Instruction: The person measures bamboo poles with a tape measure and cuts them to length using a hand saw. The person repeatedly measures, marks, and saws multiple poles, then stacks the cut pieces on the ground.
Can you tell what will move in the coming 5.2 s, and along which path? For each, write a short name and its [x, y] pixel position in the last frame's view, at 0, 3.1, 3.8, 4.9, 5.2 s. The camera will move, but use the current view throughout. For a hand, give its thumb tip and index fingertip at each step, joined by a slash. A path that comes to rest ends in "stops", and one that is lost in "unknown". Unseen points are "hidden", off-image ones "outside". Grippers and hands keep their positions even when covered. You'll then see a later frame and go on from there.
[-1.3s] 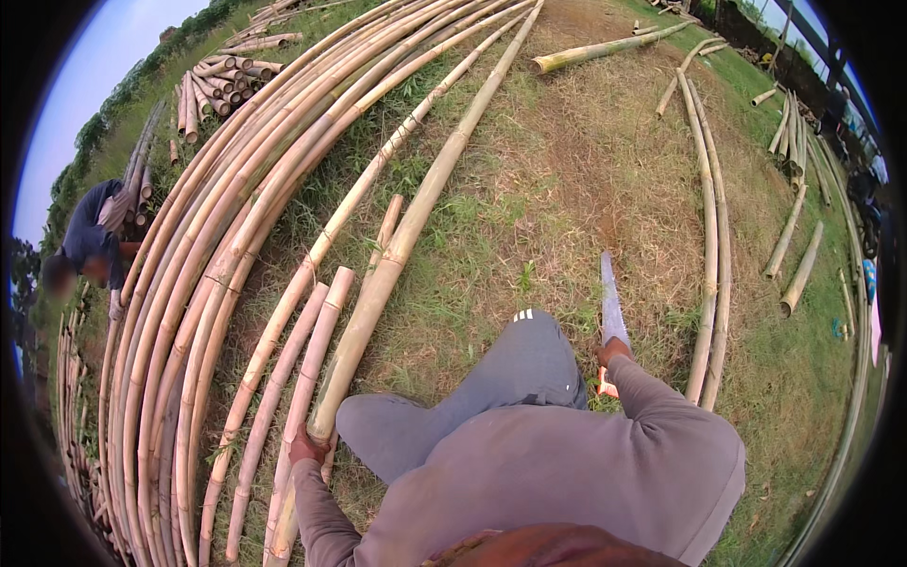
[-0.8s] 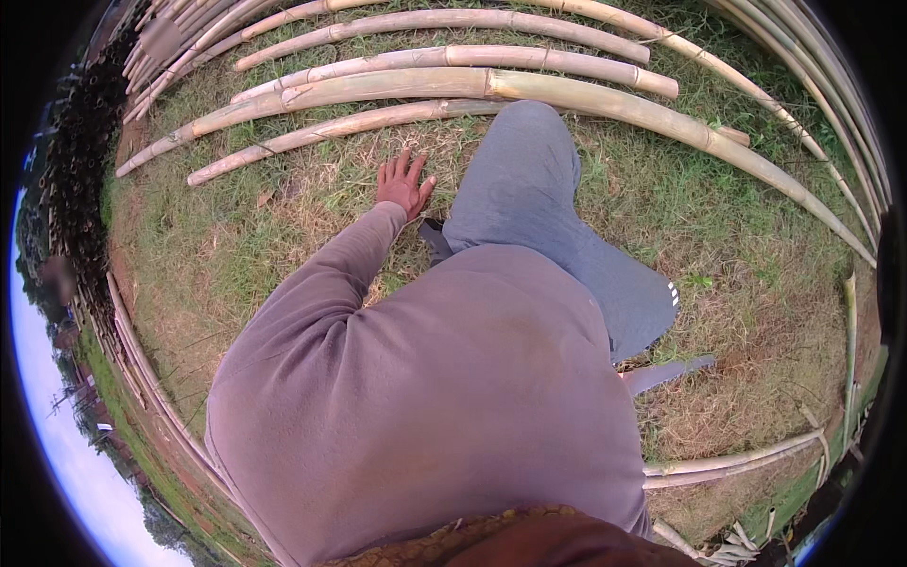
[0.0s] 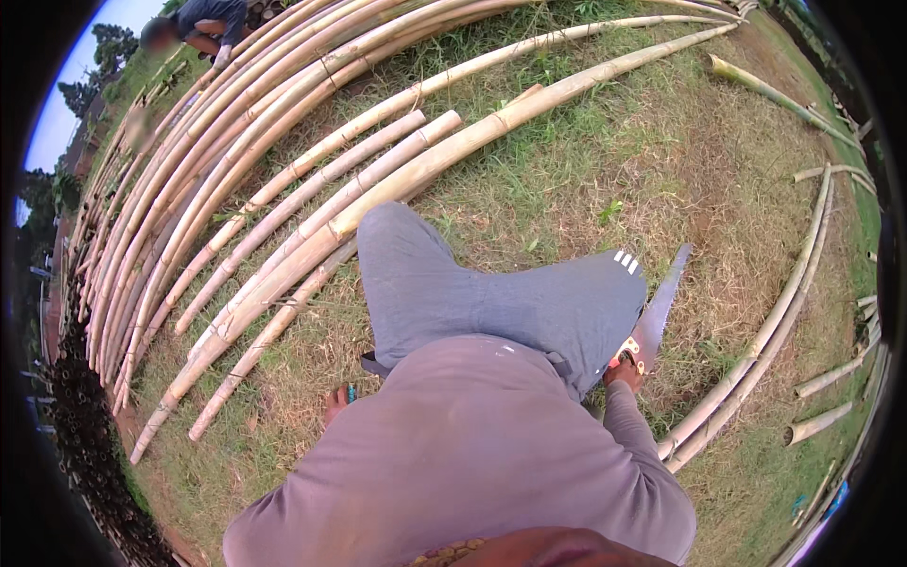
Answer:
hand saw with orange handle: [653, 319] hidden hidden [826, 75] [829, 85]
teal and pink tape measure: [349, 394] hidden hidden [766, 11] [762, 1]

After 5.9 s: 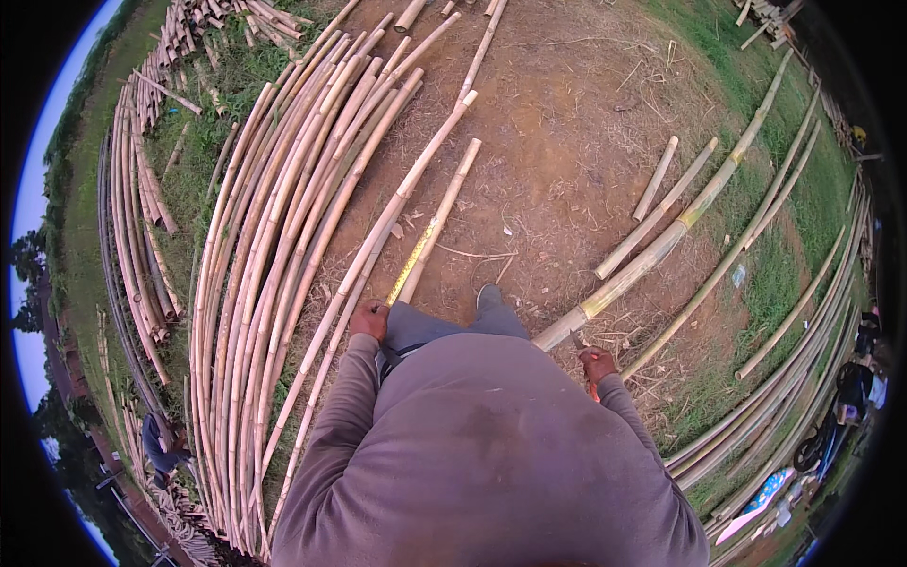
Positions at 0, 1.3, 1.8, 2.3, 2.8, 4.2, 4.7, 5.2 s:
hand saw with orange handle: [585, 361] [529, 138] [546, 157] [536, 160] [512, 164] [516, 165] [516, 163] [506, 161]
teal and pink tape measure: [380, 309] [446, 205] [444, 206] [442, 205] [442, 204] hidden hidden [442, 208]
long thick bamboo pole: [418, 269] [418, 269] [418, 269] [418, 269] [418, 269] [430, 236] stops
left hand: [383, 306]/[383, 310] [451, 200]/[447, 207] [449, 202]/[444, 208] [446, 201]/[443, 208] [447, 200]/[442, 206] [468, 160]/[465, 169] [470, 159]/[463, 167] [475, 169]/[466, 167]
right hand: [579, 354]/[578, 354] [549, 159]/[545, 142] [566, 177]/[563, 160] [553, 175]/[547, 159] [535, 175]/[530, 161] [534, 172]/[531, 161] [529, 169]/[526, 159] [524, 166]/[522, 158]

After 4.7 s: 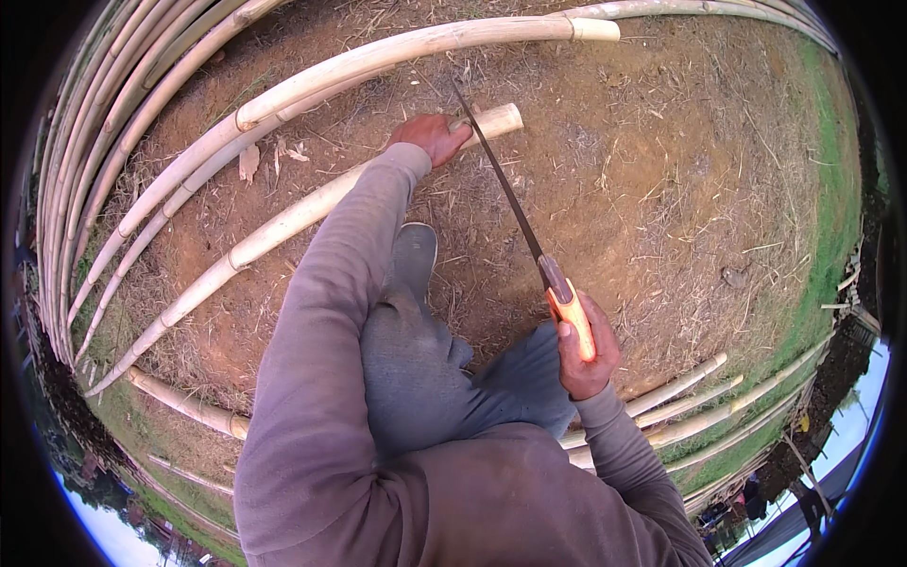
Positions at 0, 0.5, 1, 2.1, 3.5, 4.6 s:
hand saw with orange handle: [543, 262] [528, 234] [502, 178] [495, 171] [549, 288] [538, 233]
left hand: [467, 134]/[445, 133] [458, 159]/[448, 138] stops
right hand: [555, 311]/[571, 280] [553, 295]/[565, 266] [530, 253]/[546, 226] [515, 236]/[535, 196] [561, 341]/[569, 327] [563, 305]/[575, 291]

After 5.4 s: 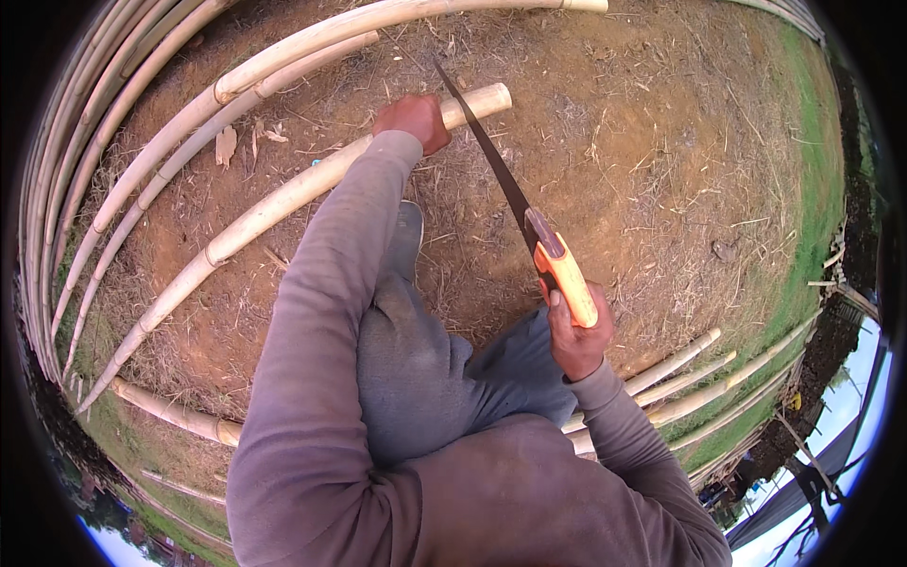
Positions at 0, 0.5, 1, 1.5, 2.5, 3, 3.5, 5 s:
hand saw with orange handle: [527, 217] [483, 137] [469, 108] [472, 117] [524, 245] [533, 270] [560, 271] [592, 238]
long thick bamboo pole: [234, 238] [231, 242] [230, 237] [227, 237] [230, 231] [236, 224] [245, 223] [201, 263]
left hand: [435, 133]/[431, 116] [441, 136]/[432, 116] [441, 135]/[431, 117] [433, 135]/[430, 118] [436, 132]/[428, 114] [435, 141]/[426, 121] [442, 134]/[431, 103] [346, 192]/[318, 168]
right hand: [542, 275]/[551, 262] [513, 222]/[526, 211] [495, 185]/[507, 179] [504, 196]/[514, 191] [532, 296]/[541, 289] [533, 308]/[543, 300] [583, 346]/[588, 334] [563, 326]/[579, 320]

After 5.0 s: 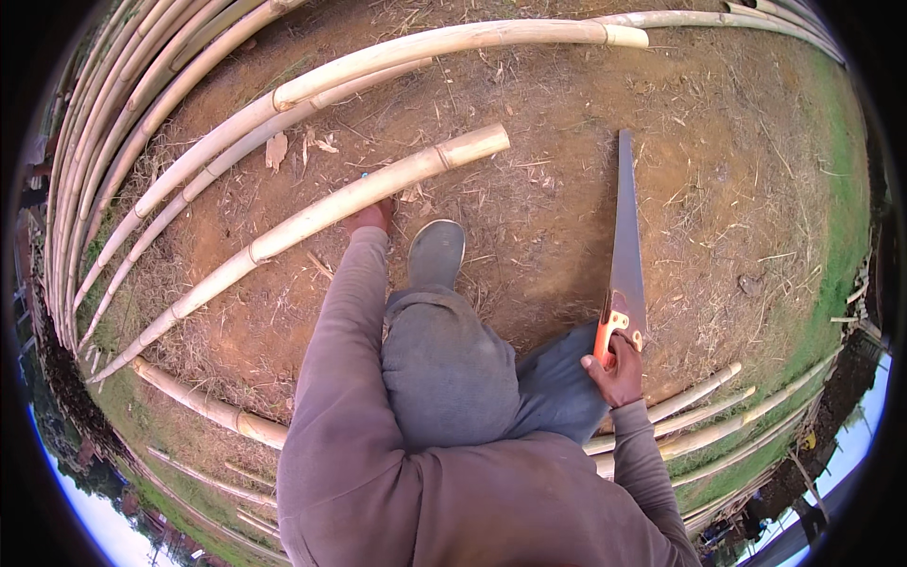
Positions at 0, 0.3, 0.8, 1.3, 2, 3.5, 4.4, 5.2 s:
hand saw with orange handle: [625, 269] [628, 303] [626, 191] [675, 230] [680, 364] [541, 493] [162, 471] [149, 482]
teal and pink tape measure: hidden [427, 246] [509, 273] [335, 230] [283, 244] [134, 418] [92, 410] [105, 377]
left hand: [393, 203]/[367, 177] [428, 260]/[424, 219] [512, 303]/[533, 267] [348, 232]/[341, 234] [293, 242]/[284, 249] [123, 423]/[126, 417] [87, 412]/[90, 408] [103, 376]/[107, 374]
right hand: [590, 351]/[606, 347] [586, 347]/[591, 344] [536, 282]/[558, 263] [638, 266]/[645, 260] [653, 396]/[657, 389] [559, 542]/[582, 538] [174, 511]/[180, 508] [150, 490]/[156, 495]

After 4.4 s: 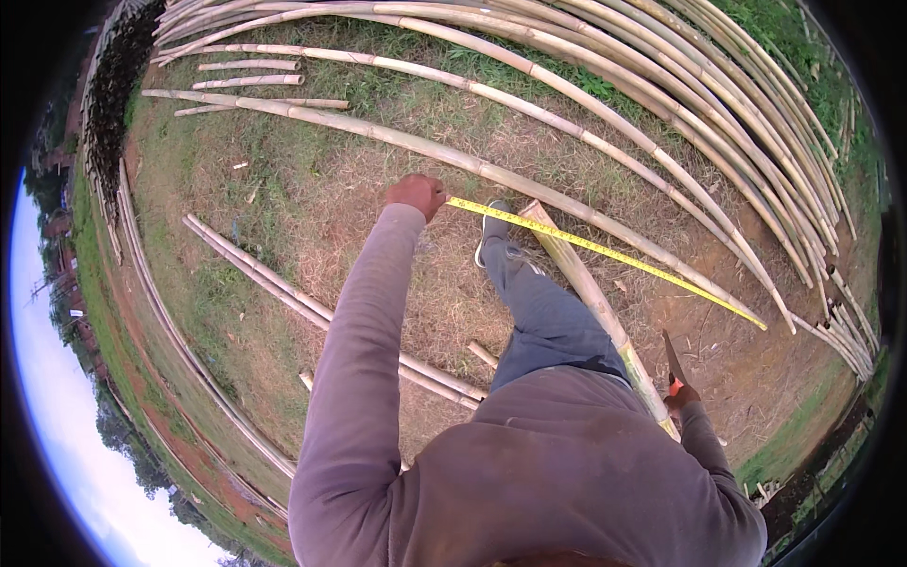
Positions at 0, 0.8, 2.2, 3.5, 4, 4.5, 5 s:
hand saw with orange handle: [673, 369] [456, 353] [336, 234] [329, 232] [310, 211] [291, 170] [293, 159]
teal and pink tape measure: [437, 196] [340, 136] [362, 133] [338, 125] [325, 122] stops
left hand: [446, 196]/[436, 191] [344, 135]/[344, 136] [366, 133]/[364, 131] [342, 128]/[341, 126] [329, 125]/[327, 122] stops
right hand: [665, 402]/[676, 398] [406, 357]/[424, 370] [295, 251]/[306, 251] [292, 245]/[301, 247] [275, 229]/[281, 232] [274, 181]/[279, 183] [274, 175]/[282, 174]

